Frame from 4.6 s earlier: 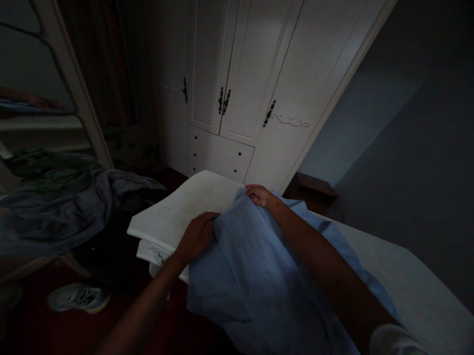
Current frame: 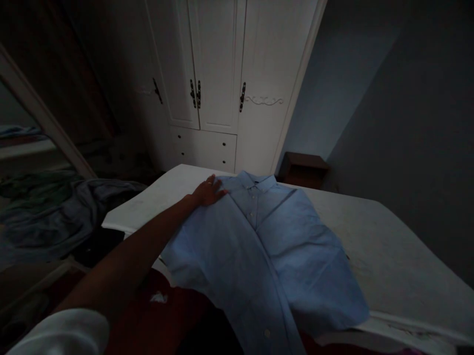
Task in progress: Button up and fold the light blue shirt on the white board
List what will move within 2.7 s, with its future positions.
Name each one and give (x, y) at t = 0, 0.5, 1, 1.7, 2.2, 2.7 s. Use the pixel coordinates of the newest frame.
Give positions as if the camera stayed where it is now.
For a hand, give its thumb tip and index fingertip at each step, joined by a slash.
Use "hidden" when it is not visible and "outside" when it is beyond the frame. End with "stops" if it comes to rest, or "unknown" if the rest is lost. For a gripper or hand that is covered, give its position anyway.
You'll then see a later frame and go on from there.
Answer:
left hand: (226, 191)/(221, 182) (226, 190)/(221, 182) (226, 189)/(220, 180) (240, 198)/(235, 188) (240, 193)/(236, 186) (229, 178)/(229, 181)

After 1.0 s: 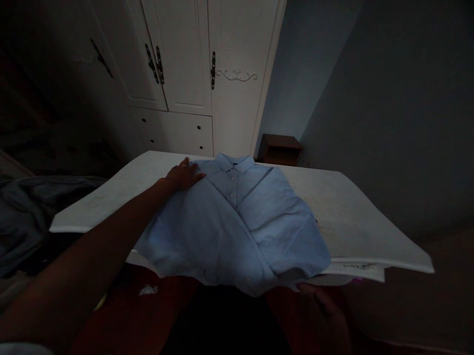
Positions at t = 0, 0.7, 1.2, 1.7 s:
left hand: (204, 173)/(196, 165) (219, 181)/(213, 172) (218, 176)/(214, 170) (206, 162)/(207, 165)
right hand: (304, 289)/(297, 293) (248, 181)/(250, 169) (249, 177)/(252, 169) (260, 163)/(257, 162)

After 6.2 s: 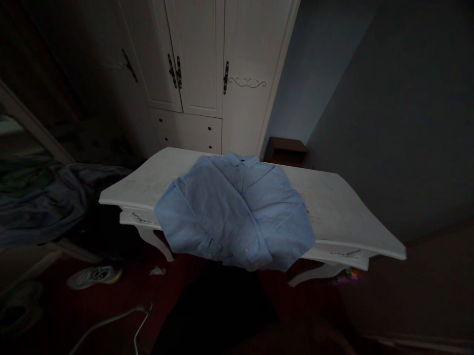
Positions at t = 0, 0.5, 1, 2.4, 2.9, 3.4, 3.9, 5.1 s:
light blue shirt: (236, 211) (236, 211) (236, 211) (230, 210) (235, 213) (238, 215) (235, 212) (235, 232)

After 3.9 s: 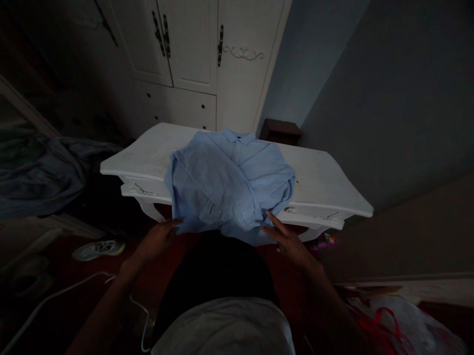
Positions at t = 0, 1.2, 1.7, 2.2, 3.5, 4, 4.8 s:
light blue shirt: (231, 185) (232, 200) (233, 204) (232, 201) (230, 199) (230, 191) (233, 181)
left hand: (175, 231)/(185, 224) (163, 221)/(172, 220) (177, 215)/(186, 213) (168, 229)/(199, 218) (177, 211)/(178, 224) (176, 178)/(182, 183) (210, 140)/(207, 139)
right hand: (278, 240)/(262, 228) (291, 214)/(279, 214) (291, 208)/(282, 206) (289, 222)/(270, 211) (292, 207)/(277, 210) (289, 175)/(278, 176) (266, 147)/(266, 148)

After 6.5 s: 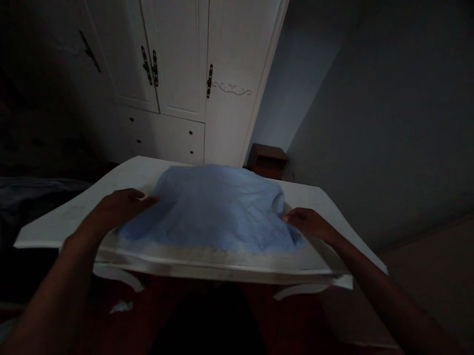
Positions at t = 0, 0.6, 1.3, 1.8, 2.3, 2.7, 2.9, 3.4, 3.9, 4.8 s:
light blue shirt: (213, 210) (215, 210) (215, 214) (218, 217) stops
left hand: (160, 197)/(144, 199) (131, 221)/(128, 224) (118, 233)/(117, 226) (119, 229)/(116, 223) (113, 230)/(110, 225) (215, 185)/(212, 180) (223, 182)/(220, 178) (218, 176)/(211, 167) (212, 171)/(211, 170) (181, 178)/(180, 174)
right hand: (284, 219)/(289, 220) (299, 234)/(297, 227) (303, 244)/(301, 231) (299, 243)/(297, 229) (303, 239)/(301, 224) (242, 202)/(240, 184) (224, 184)/(230, 175) (234, 179)/(240, 173) (241, 180)/(248, 176) (258, 186)/(261, 182)

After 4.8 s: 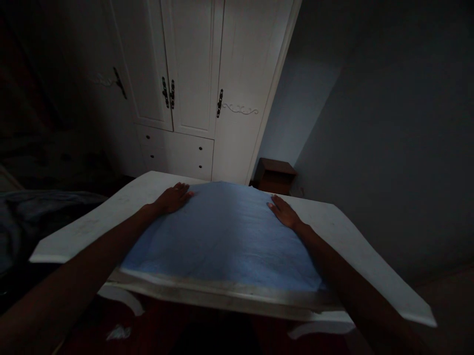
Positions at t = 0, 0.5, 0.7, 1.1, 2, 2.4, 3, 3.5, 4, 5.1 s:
light blue shirt: (226, 236) (226, 236) (226, 236) (226, 236) (230, 232) (230, 235) (230, 235) (219, 244) (209, 243) (242, 245)
left hand: (190, 193)/(189, 189) (156, 181)/(162, 188) (138, 215)/(143, 213) (172, 260)/(179, 240) (170, 262)/(174, 237) (171, 262)/(173, 236) (168, 263)/(175, 241) (87, 282)/(94, 272) (116, 262)/(126, 263) (195, 237)/(204, 208)
right hand: (267, 202)/(270, 197) (284, 198)/(280, 194) (299, 218)/(292, 206) (316, 285)/(304, 250) (335, 287)/(332, 286) (297, 296)/(295, 249) (299, 311)/(296, 272) (282, 297)/(271, 255) (226, 284)/(212, 248) (187, 194)/(197, 196)

